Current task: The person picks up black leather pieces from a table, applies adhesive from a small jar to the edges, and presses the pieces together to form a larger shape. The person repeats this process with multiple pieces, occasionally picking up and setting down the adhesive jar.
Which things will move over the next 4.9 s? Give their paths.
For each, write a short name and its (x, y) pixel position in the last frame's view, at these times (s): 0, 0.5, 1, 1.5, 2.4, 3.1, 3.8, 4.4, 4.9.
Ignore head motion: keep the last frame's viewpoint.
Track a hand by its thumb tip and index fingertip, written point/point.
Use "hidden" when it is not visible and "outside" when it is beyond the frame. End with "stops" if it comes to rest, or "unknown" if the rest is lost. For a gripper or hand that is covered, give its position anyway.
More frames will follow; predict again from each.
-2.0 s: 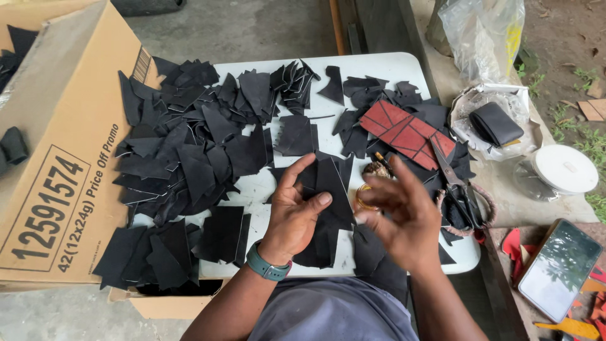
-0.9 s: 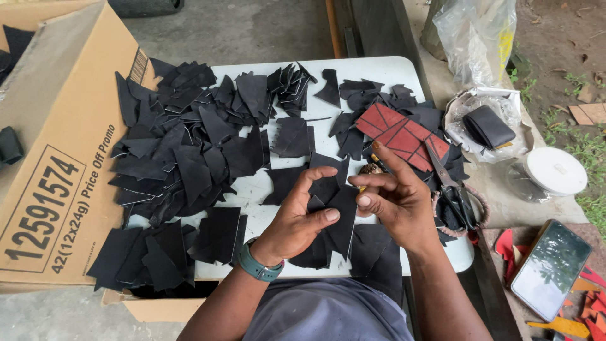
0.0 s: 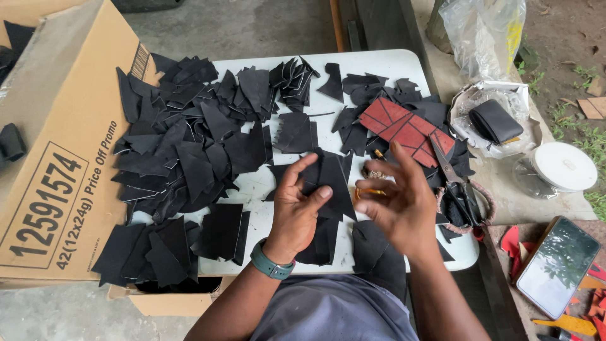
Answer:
stack of black leather pieces: (329, 185) (334, 178) (332, 180) (331, 185) (328, 181) (326, 206) (326, 218) (321, 209) (327, 209)
left hand: (330, 192)/(320, 161) (329, 186)/(317, 168) (324, 188)/(319, 196) (321, 187)/(310, 202) (320, 183)/(312, 189) (321, 209)/(323, 182) (323, 218)/(332, 193) (316, 209)/(321, 183) (318, 221)/(329, 184)
right hand: (361, 207)/(396, 150) (353, 210)/(374, 189) (356, 208)/(395, 171) (354, 212)/(397, 170) (345, 217)/(374, 195) (361, 225)/(381, 183) (358, 236)/(357, 202) (349, 253)/(347, 232) (374, 208)/(374, 186)

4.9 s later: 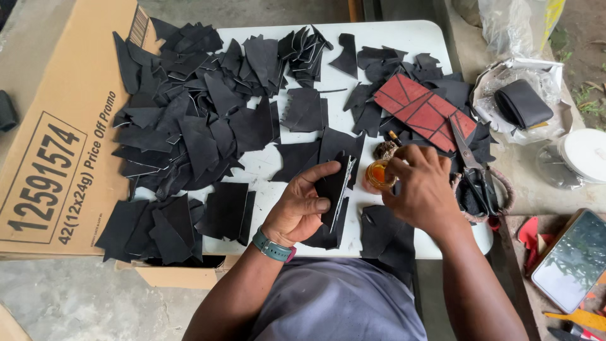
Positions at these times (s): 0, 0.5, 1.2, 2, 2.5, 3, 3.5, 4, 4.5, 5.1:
stack of black leather pieces: (335, 192) (335, 202) (339, 200) (337, 203) (336, 205) (280, 186) (275, 203) (278, 215) (279, 210) (281, 203)
large black leather piece with a slit: (386, 237) (386, 237) (386, 237) (386, 237) (386, 237) (386, 237) (381, 238) (371, 237) (271, 210) (258, 203)
left hand: (326, 205)/(338, 166) (323, 208)/(339, 171) (329, 212)/(344, 171) (326, 214)/(343, 175) (325, 219)/(343, 180) (281, 201)/(287, 159) (276, 211)/(283, 184) (280, 221)/(267, 180) (273, 212)/(258, 172) (261, 207)/(246, 174)
right hand: (385, 191)/(386, 168) (361, 231)/(352, 192) (351, 258)/(338, 231) (348, 272)/(333, 240) (357, 254)/(345, 209) (398, 228)/(401, 175) (411, 233)/(421, 172) (408, 224)/(422, 154) (396, 171)/(439, 102) (429, 154)/(433, 127)

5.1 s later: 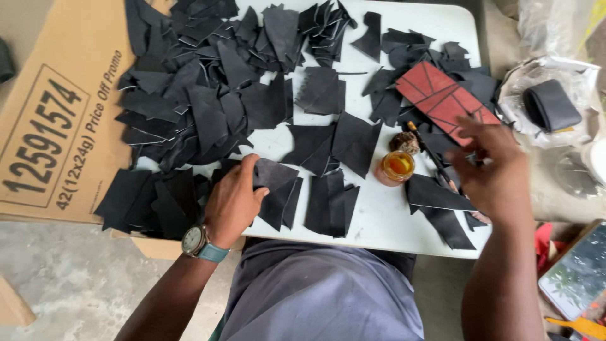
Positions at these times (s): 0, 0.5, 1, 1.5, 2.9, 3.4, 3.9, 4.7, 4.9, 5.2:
small amber adhesive jar: (394, 168) (394, 168) (399, 165) (385, 167) (349, 162) (385, 181) (410, 191) (405, 159) (409, 160) (423, 134)
glue-crusted jar lid: (404, 143) (420, 130) (417, 163) (424, 163) (377, 144) (403, 159) (418, 186) (411, 151) (415, 153) (430, 126)
scissors with wrapped handles: (499, 171) (499, 171) (499, 171) (499, 171) (499, 171) (499, 171) (499, 171) (517, 165) (515, 169) (522, 162)
elongated black leather scraps: (438, 208) (438, 208) (438, 208) (438, 208) (438, 208) (438, 208) (443, 199) (446, 192) (436, 189) (435, 163)
left hand: (267, 191)/(255, 155) (311, 181)/(296, 150) (402, 187)/(396, 155) (386, 197)/(412, 155) (367, 197)/(370, 146) (398, 205)/(393, 164) (416, 211)/(411, 173) (405, 174)/(402, 135) (410, 175)/(407, 136) (424, 149)/(421, 109)
right hand: (450, 155)/(460, 126) (417, 148)/(417, 116) (422, 180)/(410, 145) (421, 198)/(422, 143) (391, 172)/(403, 148) (411, 212)/(421, 163) (419, 184)/(452, 136) (459, 183)/(496, 157) (418, 204)/(449, 162) (428, 173)/(455, 135)

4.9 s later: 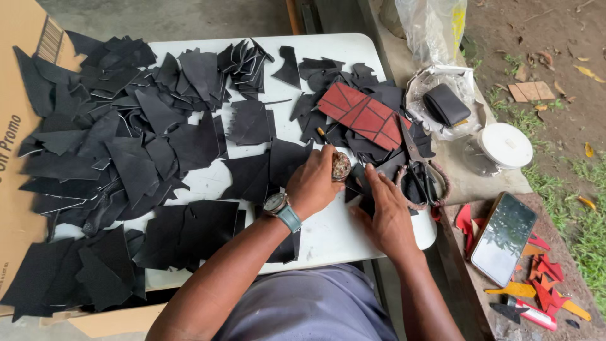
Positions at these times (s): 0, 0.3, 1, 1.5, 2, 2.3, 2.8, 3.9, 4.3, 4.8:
small amber adhesive jar: (337, 172) (346, 147) (345, 133) (336, 135) stops
glue-crusted jar lid: (340, 166) (349, 139) (347, 122) (341, 124) stops
black pencil: (329, 143) (342, 142) (366, 140) (356, 143) stops
elongated black leather scraps: (364, 194) (361, 171) (368, 159) (369, 166) stops
left hand: (343, 186)/(333, 151) (351, 160)/(341, 125) (357, 156)/(333, 105) (237, 182)/(237, 145) (359, 142)/(345, 98) (369, 142)/(356, 109) (363, 127)/(369, 105) (195, 98)/(185, 91) (266, 134)/(245, 128) (260, 129)/(246, 114)
right hand: (355, 211)/(371, 168) (359, 181)/(372, 143) (363, 159)/(377, 122) (394, 156)/(413, 132) (329, 281)/(349, 194) (350, 247)/(363, 189) (393, 208)/(379, 143) (406, 204)/(404, 216) (380, 207)/(379, 206) (380, 204)/(374, 200)

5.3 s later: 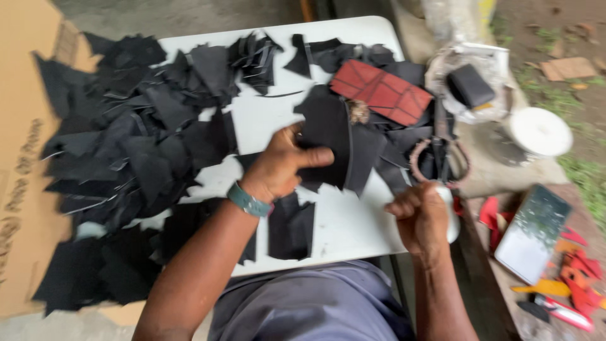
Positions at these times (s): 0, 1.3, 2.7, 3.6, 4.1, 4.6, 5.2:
black leather piece with a serrated edge: (325, 133) (387, 179) stops
pair of straight-edged black leather pieces: (360, 159) (421, 170) (383, 201) (378, 209) (376, 213) stops
left hand: (327, 157)/(328, 133) (394, 231)/(394, 227) (345, 193)/(347, 179) (348, 197)/(340, 176) (346, 201)/(338, 176) (344, 197)/(337, 173) (337, 218)/(336, 190)
right hand: (436, 182)/(419, 199) (393, 175)/(432, 147) (383, 200)/(390, 161) (363, 205)/(375, 167) (359, 210)/(371, 168) (355, 218)/(373, 169) (352, 228)/(358, 173)

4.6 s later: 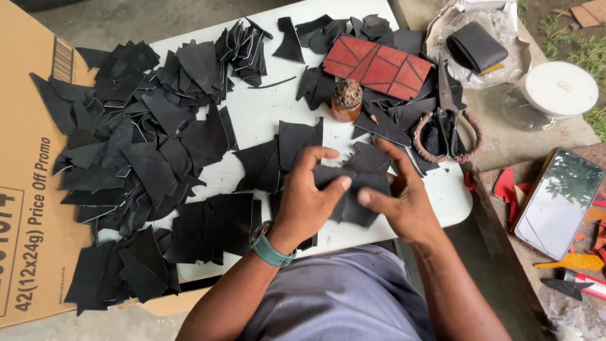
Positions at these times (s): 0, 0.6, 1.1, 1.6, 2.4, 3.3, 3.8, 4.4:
pair of straight-edged black leather pieces: (352, 192) (351, 194) (353, 191) (359, 210) (357, 194) (353, 187) (354, 185) (360, 188)
left hand: (346, 178)/(336, 154) (340, 201)/(338, 171) (341, 196)/(341, 176) (347, 211)/(355, 191) (352, 199)/(339, 171) (342, 201)/(339, 171) (345, 201)/(334, 172) (345, 196)/(351, 173)
right hand: (361, 199)/(377, 145) (355, 209)/(361, 152) (362, 202)/(369, 146) (372, 224)/(358, 161) (362, 209)/(369, 152) (357, 208)/(365, 152) (355, 210)/(365, 155) (362, 200)/(368, 154)

